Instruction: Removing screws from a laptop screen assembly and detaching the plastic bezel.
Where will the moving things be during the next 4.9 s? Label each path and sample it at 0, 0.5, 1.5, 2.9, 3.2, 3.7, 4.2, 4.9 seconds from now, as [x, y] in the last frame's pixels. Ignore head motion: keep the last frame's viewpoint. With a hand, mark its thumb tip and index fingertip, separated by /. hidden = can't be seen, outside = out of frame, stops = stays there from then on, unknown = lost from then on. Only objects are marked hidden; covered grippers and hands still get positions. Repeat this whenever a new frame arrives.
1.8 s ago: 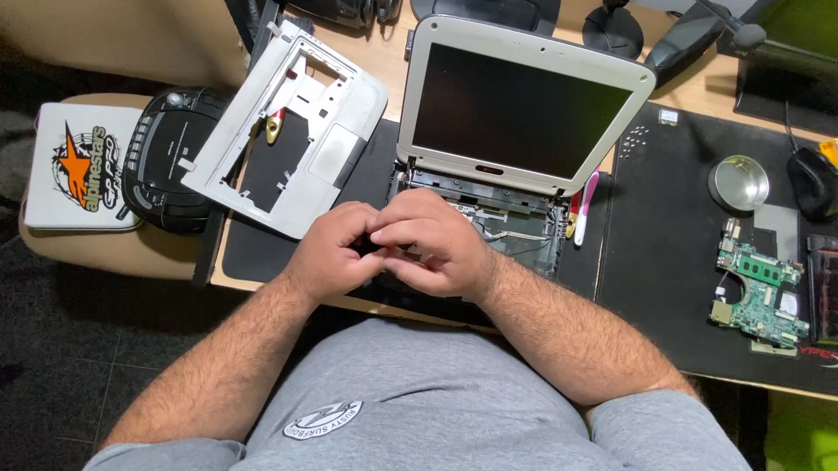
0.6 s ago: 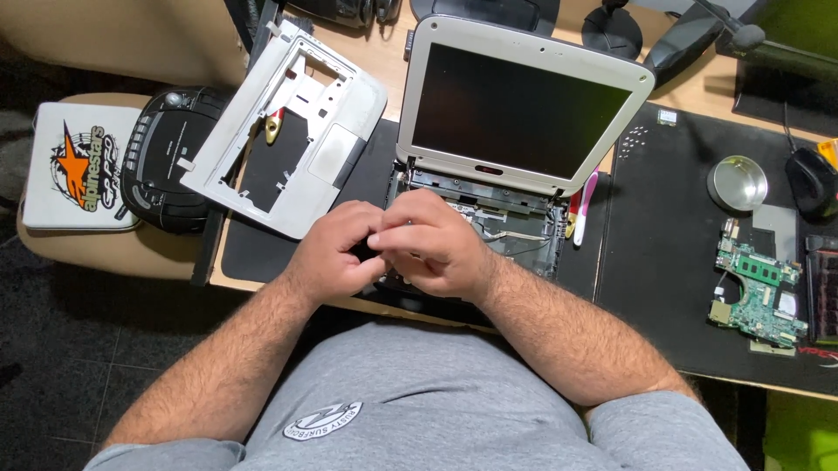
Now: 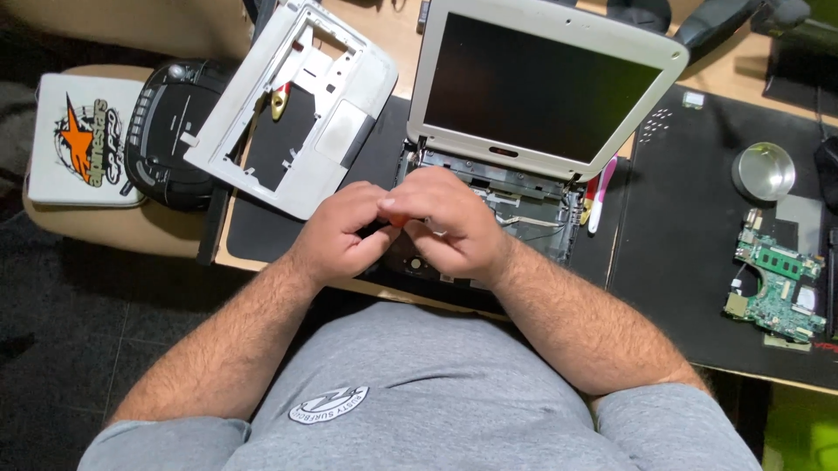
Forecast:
red and orange screwdriver: [397, 220] [402, 215] [397, 211] [415, 235] [414, 240] [610, 195] [686, 142] [679, 141]
left hand: [398, 224]/[398, 229] [401, 220]/[402, 222] [403, 222]/[398, 217] [401, 235]/[395, 229] [397, 230]/[394, 227] [423, 246]/[422, 238] [413, 246]/[421, 230] [414, 244]/[425, 226]
right hand: [404, 224]/[375, 211] [404, 215]/[383, 197] [389, 230]/[388, 190] [404, 226]/[396, 226] [402, 236]/[392, 223] [592, 206]/[562, 197] [664, 143]/[663, 139] [653, 144]/[658, 138]

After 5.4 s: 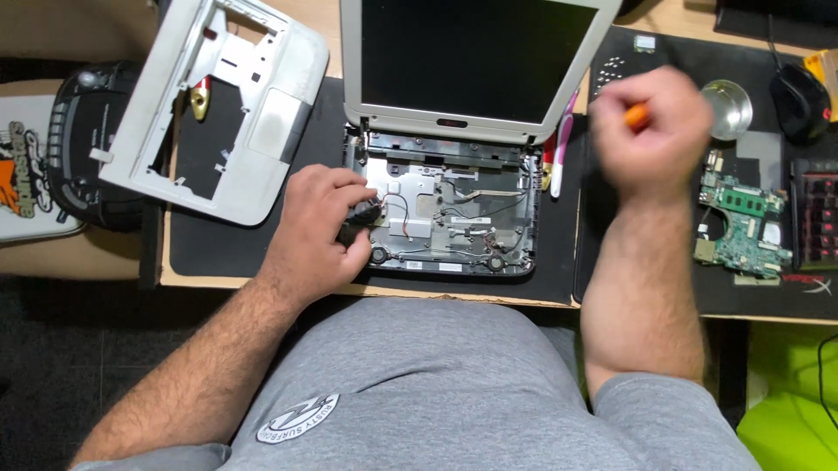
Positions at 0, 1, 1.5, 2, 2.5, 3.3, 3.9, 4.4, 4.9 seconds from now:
red and orange screwdriver: [636, 116] [440, 229] [444, 248] [702, 247] outside [832, 231] [656, 258] [534, 280] [533, 282]
metal heatsink plate with fan: [390, 213] [390, 209] [395, 224] [637, 193] [785, 168] [758, 187] [752, 177] stops
left hand: [362, 232]/[373, 193] [360, 225]/[369, 182] [369, 221]/[363, 213] [380, 234]/[373, 212] [384, 235]/[378, 214] [383, 233]/[377, 213] [381, 237]/[378, 217] [384, 134]/[353, 66] [506, 8]/outside
right hand: [609, 97]/[603, 102] [417, 238]/[433, 223] [431, 241]/[424, 233] [679, 219]/[661, 213] [808, 218]/[829, 221] [786, 223]/[800, 209] [619, 253]/[625, 223] [519, 278]/[511, 257] [520, 280]/[511, 258]

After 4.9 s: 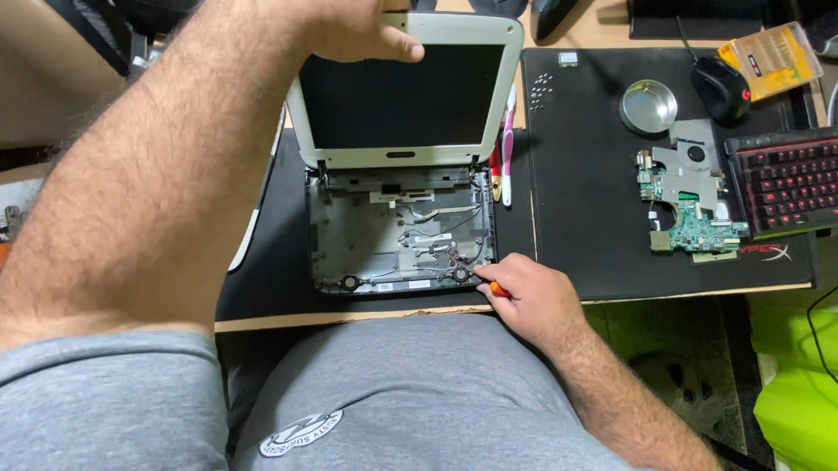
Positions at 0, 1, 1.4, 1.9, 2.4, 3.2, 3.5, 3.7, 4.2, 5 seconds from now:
red and orange screwdriver: [498, 288] [541, 295] [469, 307] [470, 283] [475, 278] [481, 262] [520, 140] [488, 99] [468, 119] [458, 122]
white laptop with open chassis: [402, 147] [419, 127] [371, 141] [383, 139] [378, 146] [384, 133] stops
left hand: [418, 53]/[403, 14] [331, 244]/[324, 204] [364, 259]/[353, 233] [370, 281]/[393, 282] [295, 219]/[274, 172] [264, 71]/[286, 68] [272, 102]/[237, 82] [421, 195]/[419, 169] [423, 213]/[422, 178] [429, 205]/[421, 177]
right hand: [485, 288]/[476, 268] [501, 297]/[515, 243] [439, 306]/[436, 267] [454, 280]/[450, 257] [465, 278]/[461, 263] [465, 263]/[465, 244] [515, 147]/[510, 135] [484, 108]/[518, 60] [457, 121]/[476, 93] [450, 122]/[462, 95]

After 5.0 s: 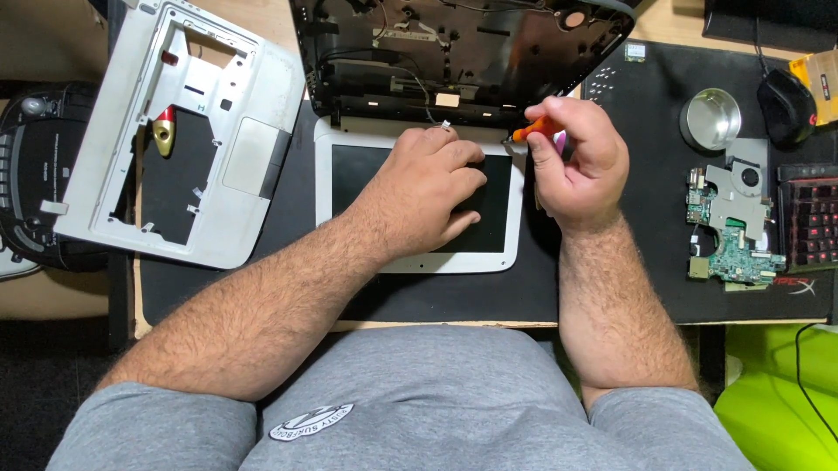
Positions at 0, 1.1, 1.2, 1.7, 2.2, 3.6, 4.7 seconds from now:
right hand: [525, 129]/[546, 98] [530, 143]/[550, 133] [535, 133]/[549, 128] [547, 129]/[547, 107] [529, 134]/[550, 115] [543, 130]/[546, 101] [534, 130]/[559, 99]

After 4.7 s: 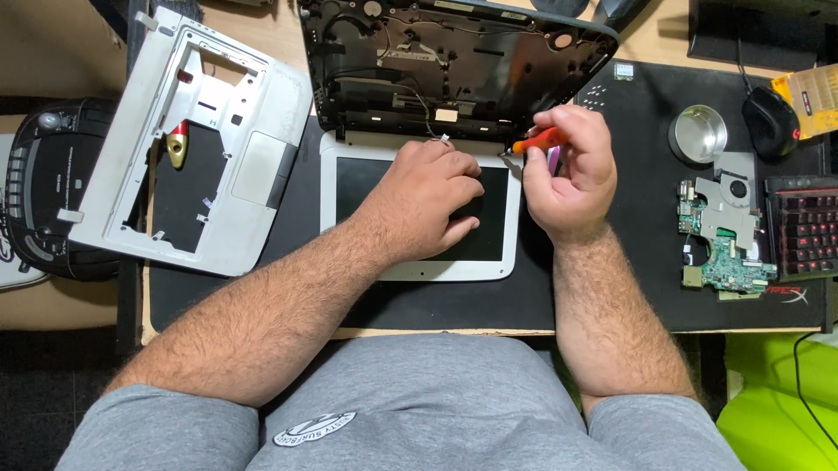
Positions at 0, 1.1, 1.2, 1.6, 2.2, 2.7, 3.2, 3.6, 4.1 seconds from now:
red and orange screwdriver: [537, 141] [548, 155] [545, 160] [536, 171] [591, 154] [627, 142] [604, 133] stops
tiny bezel screw: hidden hidden [487, 171] [480, 181] [486, 195] hidden hidden hidden hidden
left hand: [475, 221]/[473, 194] [475, 200]/[481, 161] [473, 194]/[478, 157] [474, 185]/[474, 180] [483, 195]/[480, 207] [487, 206]/[487, 207] [483, 210]/[481, 207] stops
right hand: [528, 142]/[550, 114] [546, 154]/[566, 132] [546, 159]/[572, 136] [543, 172]/[564, 158] [491, 192]/[486, 191] [599, 133]/[596, 131] [585, 137]/[583, 136] stops

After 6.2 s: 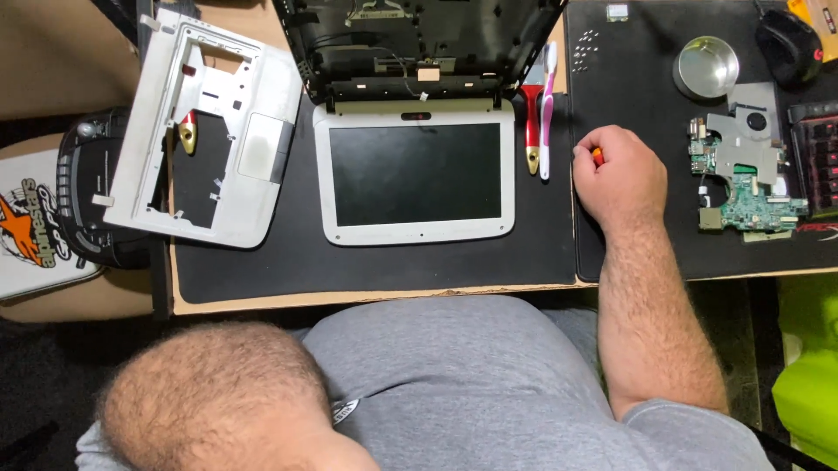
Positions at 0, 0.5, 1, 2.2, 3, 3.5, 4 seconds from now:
red and orange screwdriver: [597, 157] [616, 169] [744, 246] [689, 132] outside outside [641, 64]
right hand: [582, 151]/[582, 151] [598, 166]/[598, 165] [718, 237]/[719, 229] [663, 127]/[666, 124] outside/[652, 14] outside [642, 58]/[671, 22]

